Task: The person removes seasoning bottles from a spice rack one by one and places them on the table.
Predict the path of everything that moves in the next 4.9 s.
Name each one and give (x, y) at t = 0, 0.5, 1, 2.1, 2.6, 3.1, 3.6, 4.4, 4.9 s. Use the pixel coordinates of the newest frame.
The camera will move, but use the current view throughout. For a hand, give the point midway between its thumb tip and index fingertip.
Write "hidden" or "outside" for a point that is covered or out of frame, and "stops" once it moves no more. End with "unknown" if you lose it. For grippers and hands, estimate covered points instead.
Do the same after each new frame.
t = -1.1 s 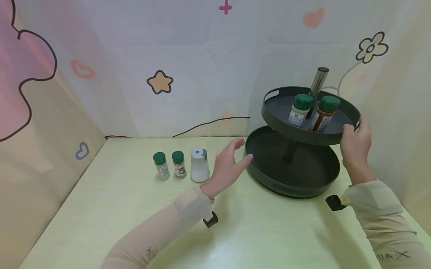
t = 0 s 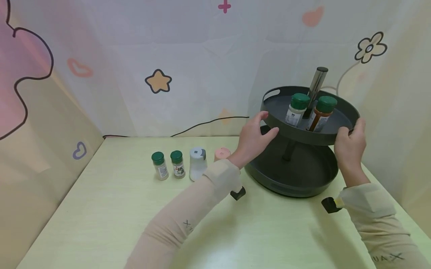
green-capped white seasoning bottle: (296, 110) (296, 110) (296, 110) (296, 108) (297, 102) (298, 95) (285, 103) (258, 140) (251, 151)
left hand: (270, 121) (280, 116) (287, 112) (293, 116) (295, 109) (297, 100) (285, 108) (261, 140) (254, 151)

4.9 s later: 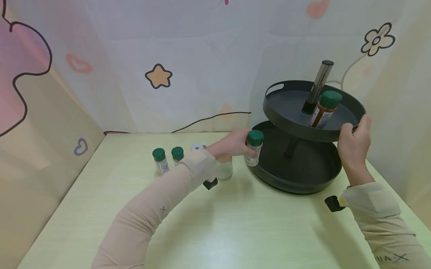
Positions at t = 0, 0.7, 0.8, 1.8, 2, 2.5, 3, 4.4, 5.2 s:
green-capped white seasoning bottle: (253, 148) (251, 151) (251, 151) (247, 159) (246, 159) (246, 158) (246, 158) (245, 153) (245, 153)
left hand: (256, 148) (251, 150) (251, 151) (247, 158) (246, 158) (246, 157) (246, 159) (254, 153) (258, 152)

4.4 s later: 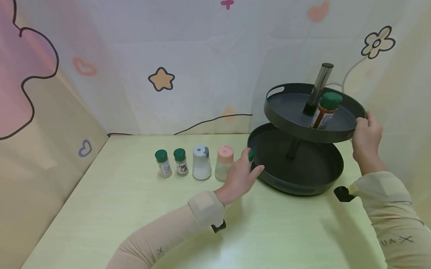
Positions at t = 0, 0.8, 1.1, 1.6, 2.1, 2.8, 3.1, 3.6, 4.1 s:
green-capped red spice bottle: (325, 111) (325, 111) (325, 111) (325, 111) (325, 111) (325, 111) (325, 111) (312, 106) (311, 106)
left hand: (255, 155) (259, 153) (266, 149) (276, 135) (285, 123) (296, 112) (301, 112) (306, 115) (307, 118)

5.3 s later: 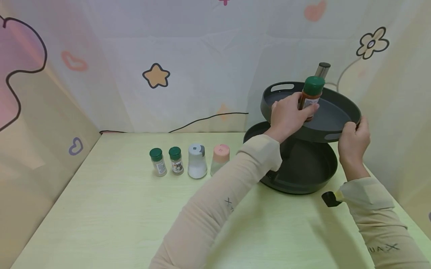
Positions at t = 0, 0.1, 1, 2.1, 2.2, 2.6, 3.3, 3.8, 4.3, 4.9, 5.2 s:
green-capped red spice bottle: (310, 97) (310, 95) (294, 97) (261, 120) (258, 124) (243, 136) (219, 148) (200, 157) (175, 167) (145, 155) (138, 155)
left hand: (307, 103) (308, 102) (294, 103) (265, 125) (261, 128) (247, 139) (224, 150) (207, 159) (184, 169) (156, 156) (148, 156)

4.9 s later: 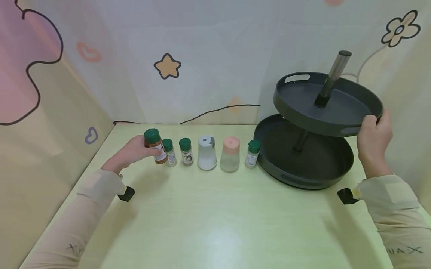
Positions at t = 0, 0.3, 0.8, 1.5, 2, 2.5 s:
green-capped red spice bottle: (156, 146) (149, 146) (149, 150) (150, 153) (149, 153) hidden
left hand: (166, 148) (159, 148) (159, 150) (159, 154) (159, 154) unknown

